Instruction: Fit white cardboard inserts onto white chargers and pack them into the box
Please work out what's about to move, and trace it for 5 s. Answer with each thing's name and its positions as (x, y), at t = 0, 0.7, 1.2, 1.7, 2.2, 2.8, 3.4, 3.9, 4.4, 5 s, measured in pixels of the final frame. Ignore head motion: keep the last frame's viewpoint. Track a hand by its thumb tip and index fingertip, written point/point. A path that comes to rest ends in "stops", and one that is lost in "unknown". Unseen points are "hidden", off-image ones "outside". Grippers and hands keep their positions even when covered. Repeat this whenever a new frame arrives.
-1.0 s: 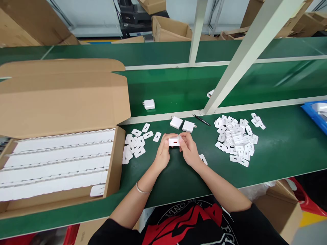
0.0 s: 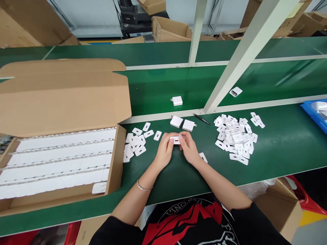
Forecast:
white charger: (175, 140) (176, 139) (177, 141) (178, 139) (180, 138) (180, 138) (173, 137) (175, 142) (164, 129) (178, 145)
white slotted insert: (175, 141) (177, 140) (178, 142) (178, 138) (178, 137) (179, 138) (172, 137) (175, 143) (166, 139) (166, 139)
white charger: (177, 101) (177, 101) (177, 101) (191, 110) (205, 120) (185, 95) (178, 117) stops
white charger: hidden (153, 94) (153, 94) (153, 94) (153, 94) (178, 97) (175, 122) stops
left hand: (173, 138)/(179, 136) (174, 137)/(180, 136) (174, 138)/(181, 137) (174, 135)/(182, 135) (176, 135)/(183, 135) (176, 134)/(183, 134) (169, 136)/(177, 133) (173, 140)/(180, 139) (165, 134)/(165, 130) (172, 138)/(178, 140)
right hand: (179, 136)/(178, 137) (179, 133)/(177, 141) (183, 137)/(183, 139) (219, 97)/(218, 94) (209, 125)/(205, 118) (188, 103)/(184, 97) (182, 126)/(182, 116) (177, 136)/(176, 141) (178, 133)/(174, 126) (200, 159)/(202, 157)

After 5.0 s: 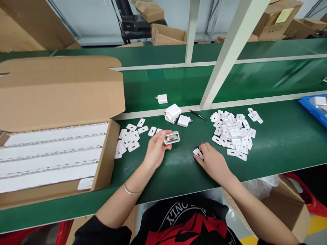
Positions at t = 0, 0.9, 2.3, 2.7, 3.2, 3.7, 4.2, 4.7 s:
white charger: (172, 137) (175, 140) (177, 140) (179, 139) (178, 141) (177, 134) (82, 155) (62, 185)
white slotted insert: (198, 154) (174, 138) (178, 141) (179, 139) (178, 141) (176, 139) (62, 163) hidden
left hand: (164, 130)/(172, 133) (168, 131)/(173, 139) (176, 139)/(183, 137) (170, 137)/(181, 135) (175, 139)/(182, 137) (171, 131)/(177, 128) (89, 158)/(81, 149) (58, 190)/(71, 176)
right hand: (197, 155)/(199, 153) (174, 142)/(169, 136) (180, 136)/(177, 138) (185, 130)/(178, 138) (179, 136)/(178, 139) (175, 140)/(174, 128) (177, 138)/(177, 125) (190, 126)/(192, 120)

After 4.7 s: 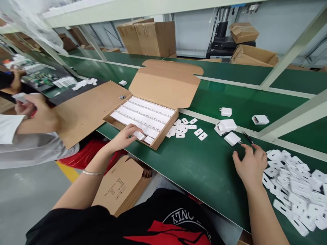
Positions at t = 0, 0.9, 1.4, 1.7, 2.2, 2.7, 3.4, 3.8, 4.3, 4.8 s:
white charger: (228, 125) (230, 127) (218, 135) (214, 141) (218, 147) (217, 145) (209, 144) (215, 144) (216, 144) (220, 148)
white charger: (226, 112) (226, 112) (226, 112) (284, 143) (314, 142) (232, 140) stops
white slotted insert: hidden hidden (247, 158) (240, 159) (240, 159) (240, 159) (238, 159) (226, 152) (225, 146) (221, 148)
left hand: (137, 137)/(143, 134) (228, 136)/(230, 121) (219, 142)/(213, 129) (215, 146)/(211, 139) (220, 152)/(218, 144) (215, 146)/(219, 141) (210, 139)/(214, 139) (214, 137)/(219, 142) (214, 138)/(219, 143) (218, 148)/(222, 148)
right hand: (236, 150)/(241, 145) (259, 157)/(275, 153) (245, 163)/(247, 159) (289, 150)/(278, 142) (310, 149)/(319, 145) (233, 146)/(227, 134) (239, 161)/(236, 160) (229, 150)/(227, 153) (229, 147)/(228, 151) (226, 154)/(218, 149)

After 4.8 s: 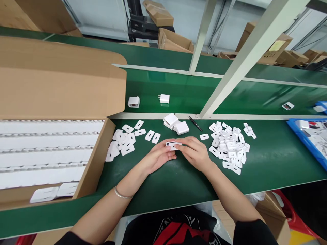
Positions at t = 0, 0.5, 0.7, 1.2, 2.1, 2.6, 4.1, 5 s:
white charger: (173, 145) (172, 145) (175, 145) (172, 145) (174, 148) (175, 149) (178, 151) (174, 148)
white slotted insert: (174, 146) (173, 146) (175, 146) (173, 146) (174, 149) (176, 152) (178, 152) (174, 150)
white charger: (134, 102) (134, 102) (134, 102) (134, 102) (134, 102) (134, 102) (184, 124) (183, 123)
left hand: (172, 146)/(176, 141) (174, 147)/(175, 141) (176, 147)/(179, 144) (171, 142)/(175, 142) (173, 149)/(178, 144) (175, 148)/(179, 145) (177, 147)/(182, 147) (171, 143)/(179, 144)
right hand: (181, 148)/(172, 148) (178, 144)/(173, 135) (175, 145)/(172, 139) (174, 150)/(174, 143) (176, 145)/(172, 137) (176, 146)/(176, 145) (182, 132)/(177, 117) (174, 147)/(176, 147)

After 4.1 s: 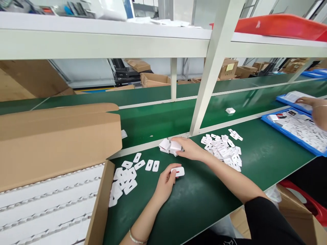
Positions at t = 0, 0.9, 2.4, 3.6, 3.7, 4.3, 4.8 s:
white charger: (177, 171) (173, 170) (164, 162) outside outside outside outside
white slotted insert: (178, 172) (173, 172) (165, 162) hidden hidden hidden hidden
white charger: (124, 134) (124, 134) (162, 141) stops
white charger: hidden hidden hidden (138, 133) (138, 133) (138, 133) (168, 127)
left hand: (176, 168)/(181, 167) (169, 166)/(177, 164) (159, 161)/(167, 156) outside outside outside (170, 131)/(167, 121)
right hand: (177, 152)/(169, 141) (173, 169)/(174, 168) (159, 141)/(157, 140) (195, 151)/(194, 145) (195, 150)/(194, 145) (195, 152)/(194, 149) (196, 154)/(194, 150)

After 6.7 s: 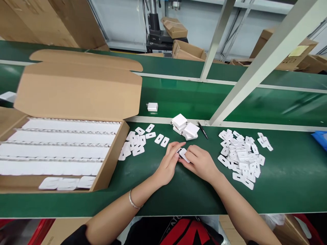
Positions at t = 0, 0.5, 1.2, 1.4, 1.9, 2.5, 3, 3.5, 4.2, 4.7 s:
white charger: (181, 152) (181, 153) (179, 152) (182, 151) (183, 149) (182, 148) (176, 153) (22, 179) (27, 184) (25, 196)
left hand: (177, 152)/(185, 144) (179, 152)/(184, 146) (175, 152)/(182, 144) (175, 150)/(183, 142) (178, 151)/(185, 148) (176, 149)/(178, 141) (181, 161)/(180, 145) (55, 170)/(46, 153) (26, 188)/(36, 175) (90, 150)/(92, 141)
right hand: (181, 157)/(186, 162) (183, 157)/(183, 155) (182, 153)/(179, 153) (183, 152)/(182, 149) (183, 153)/(185, 149) (180, 155)/(182, 143) (177, 165)/(174, 151) (179, 160)/(174, 154) (218, 132)/(222, 125) (208, 145)/(212, 139)

